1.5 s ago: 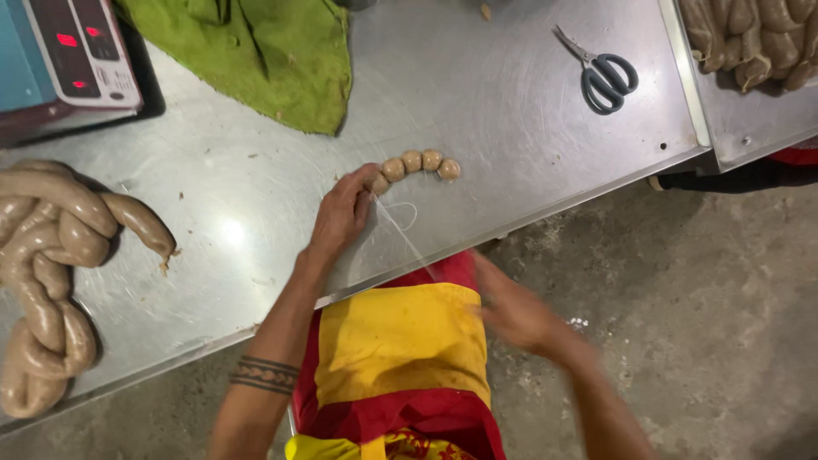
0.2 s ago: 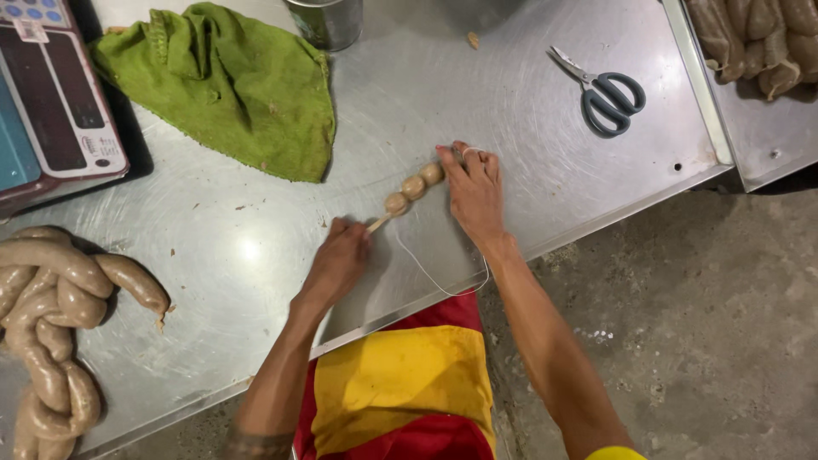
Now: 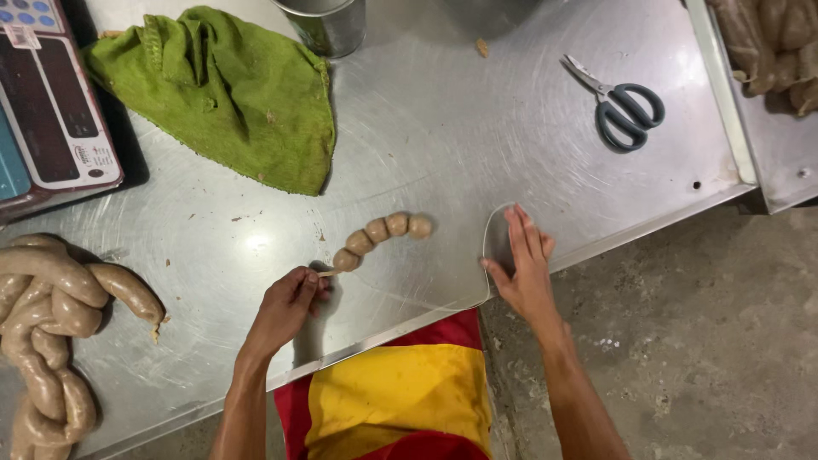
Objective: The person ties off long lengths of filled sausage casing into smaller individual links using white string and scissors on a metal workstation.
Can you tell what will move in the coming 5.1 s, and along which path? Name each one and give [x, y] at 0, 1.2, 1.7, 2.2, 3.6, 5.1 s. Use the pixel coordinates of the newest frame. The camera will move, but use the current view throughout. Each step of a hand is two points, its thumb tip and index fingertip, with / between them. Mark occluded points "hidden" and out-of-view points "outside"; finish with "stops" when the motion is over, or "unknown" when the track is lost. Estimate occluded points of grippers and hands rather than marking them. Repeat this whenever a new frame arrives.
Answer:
short chain of tied sausage links: [378, 230] [437, 190] [437, 190] [509, 154] [543, 156] [543, 156]
long filled sausage casing: hidden hidden outside outside outside [286, 276]
white string: [487, 236] [506, 228] stops
left hand: [317, 272]/[328, 286] [508, 7]/outside [308, 210]/[307, 195] outside outside [191, 313]/[154, 271]
right hand: [479, 258]/[504, 208] [684, 407]/[663, 380] [549, 255]/[570, 219] [537, 155]/[545, 143] [407, 285]/[402, 274] [512, 237]/[510, 213]

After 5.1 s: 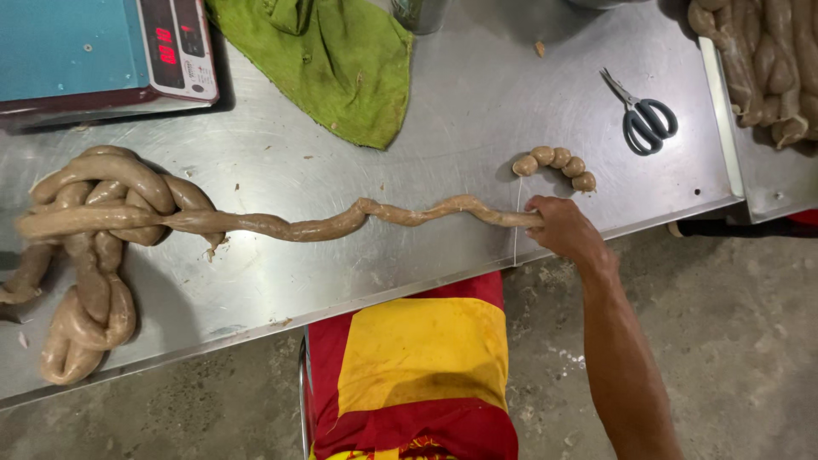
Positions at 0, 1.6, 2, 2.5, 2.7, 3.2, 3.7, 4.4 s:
long filled sausage casing: [307, 230] [256, 168] [266, 163] [278, 168] [270, 168] [257, 171] [262, 172] [248, 173]
dark-handled scissors: [640, 115] [640, 115] [640, 115] [640, 115] [640, 115] [640, 115] [640, 115] [627, 128]
left hand: [203, 251]/[174, 202] [419, 185]/[408, 174] [449, 197]/[445, 171] [636, 2]/outside [509, 36]/[515, 13] [429, 250]/[423, 264] [434, 228]/[441, 229] [408, 235]/[402, 240]
right hand: [524, 230]/[523, 209] [454, 233]/[450, 229] [471, 237]/[468, 231] [475, 240]/[477, 238] [475, 237]/[477, 233] [438, 273]/[437, 265] [446, 268]/[450, 262] [621, 147]/[648, 143]

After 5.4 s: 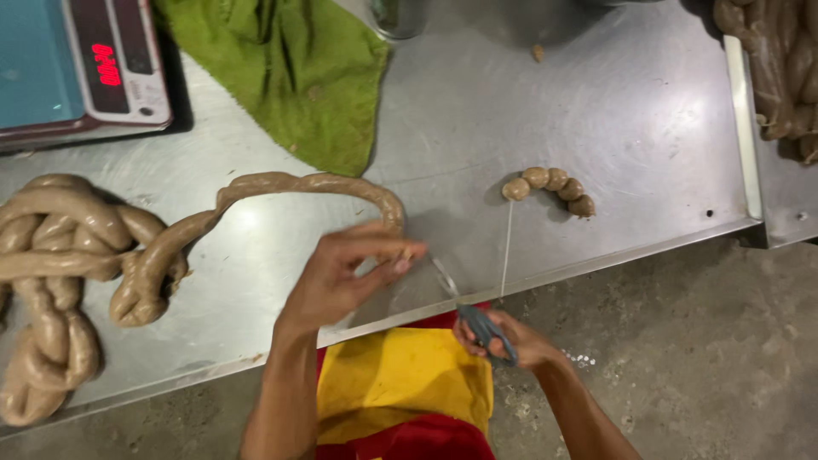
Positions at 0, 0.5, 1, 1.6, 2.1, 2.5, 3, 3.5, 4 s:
short chain of tied sausage links: [556, 179] [556, 179] [556, 179] [556, 179] [556, 179] [556, 179] [544, 188] [461, 220] [420, 268]
long filled sausage casing: [230, 193] [231, 179] [231, 179] [231, 179] [220, 171] [219, 177] [219, 186] [218, 184] [228, 195]
dark-handled scissors: [470, 314] [638, 140] [658, 122] stops
white string: [506, 250] [506, 250] [506, 250] [499, 278] [430, 281] [432, 262] [535, 237] [527, 273] [488, 297]
left hand: [406, 267]/[416, 248] [425, 103]/[426, 95] [454, 105]/[457, 95] [483, 345]/[508, 350] [385, 229]/[372, 229] [406, 239]/[400, 250] [408, 216]/[407, 216] [403, 234]/[403, 240] [367, 307]/[364, 297]
right hand: [498, 343]/[475, 339] [616, 165]/[642, 165] [545, 247]/[553, 255] [550, 351]/[547, 334] [473, 308]/[469, 306] [470, 312]/[473, 277] [658, 299]/[644, 275] [668, 328]/[660, 320] [577, 382]/[567, 375]

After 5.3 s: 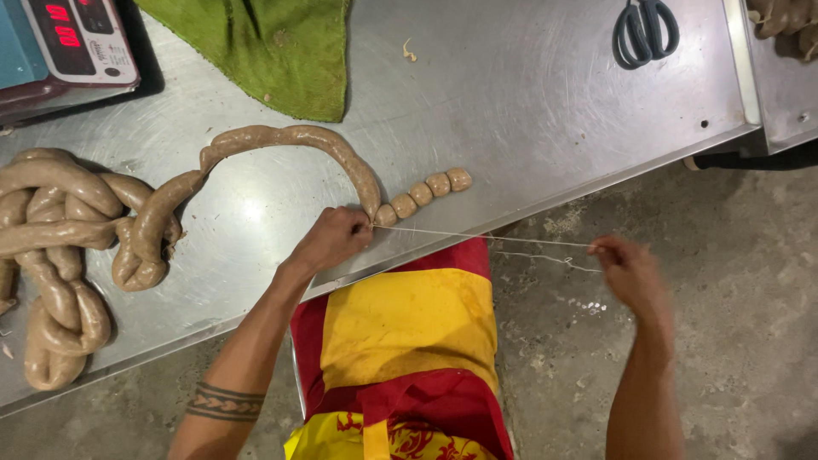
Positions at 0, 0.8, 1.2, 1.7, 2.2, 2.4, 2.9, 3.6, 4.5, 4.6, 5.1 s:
short chain of tied sausage links: [421, 193] [421, 193] [409, 189] [408, 201] [399, 214] [396, 222] [399, 219] [403, 205] [392, 224] [393, 227] [380, 225]
white string: [492, 238] [416, 252] [418, 266] [449, 249] [438, 245] [423, 254] [381, 278] [393, 242] [373, 268] [430, 256] [407, 254]
left hand: [364, 234]/[361, 237] [370, 279]/[370, 257] [378, 235]/[361, 225] [354, 218]/[358, 227] [343, 249]/[340, 249] [354, 286]/[357, 257] [361, 246]/[350, 239] [342, 231]/[349, 238] [350, 243]/[327, 221] [350, 238]/[340, 228] [330, 229]/[339, 237]
right hand: [587, 256]/[576, 257] [436, 298]/[428, 300] [418, 295]/[412, 294] [524, 270]/[516, 270] [511, 271]/[499, 266] [441, 316]/[430, 310] [395, 300]/[387, 279] [480, 270]/[458, 256] [435, 306]/[427, 310] [483, 269]/[477, 273] [499, 286]/[480, 278]

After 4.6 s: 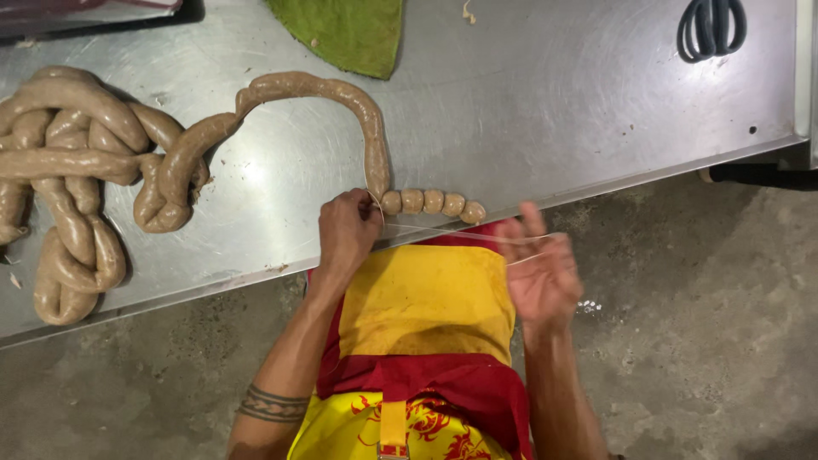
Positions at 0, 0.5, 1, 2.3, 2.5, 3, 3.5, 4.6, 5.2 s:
short chain of tied sausage links: [433, 201] [417, 197] [405, 224] [409, 227] [423, 204] [409, 215] stops
white string: [473, 235] [437, 231] [425, 249] [484, 241] [484, 236] [419, 261] [398, 256] [465, 249] [376, 246]
left hand: [381, 208]/[371, 196] [360, 196]/[367, 206] [339, 220]/[329, 207] [358, 210]/[357, 218] [357, 208]/[359, 217] [368, 216]/[360, 218] [313, 250]/[313, 242] [330, 224]/[346, 225] [364, 237]/[344, 207]
right hand: [527, 254]/[522, 257] [529, 274]/[509, 264] [512, 280]/[495, 264] [479, 277]/[460, 271] [467, 270]/[462, 266] [457, 285]/[440, 276] [431, 290]/[420, 287] [407, 297]/[420, 296] [379, 259]/[383, 255]

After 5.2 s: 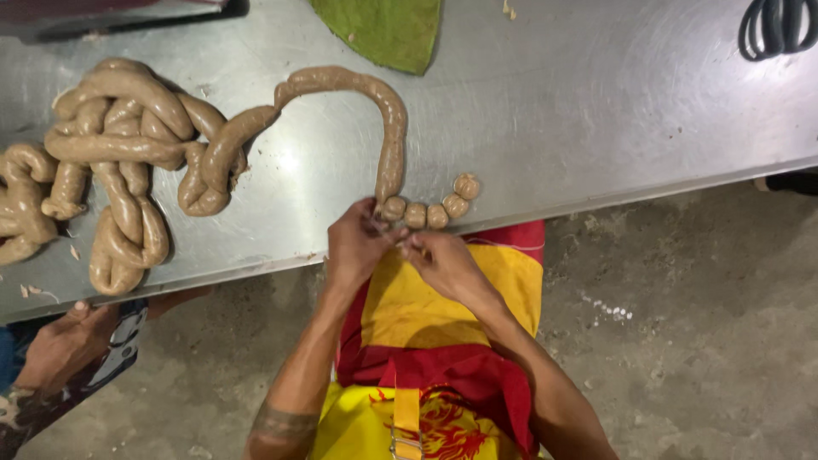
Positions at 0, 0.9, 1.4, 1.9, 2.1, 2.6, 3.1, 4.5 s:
short chain of tied sausage links: [436, 216] [429, 203] [411, 206] [432, 216] [432, 216] [463, 196] [465, 219] [601, 93]
long filled sausage casing: [285, 91] [307, 98] [294, 94] [301, 94] [293, 90] [255, 172] [229, 131] [354, 180]
white string: [401, 240] [465, 224] [475, 234] [552, 298] [469, 246] stops
left hand: [391, 229]/[374, 199] [371, 186]/[377, 199] [361, 195]/[364, 202] [294, 187]/[274, 156] [252, 165]/[220, 150] [153, 177]/[141, 169] [69, 104]/[70, 131] [391, 178]/[382, 162]
right hand: [405, 252]/[408, 249] [511, 258]/[506, 257] [536, 265]/[525, 267] [625, 329]/[603, 330] [587, 252]/[595, 247] [485, 191]/[498, 171] [487, 228]/[484, 201] [411, 121]/[411, 73]

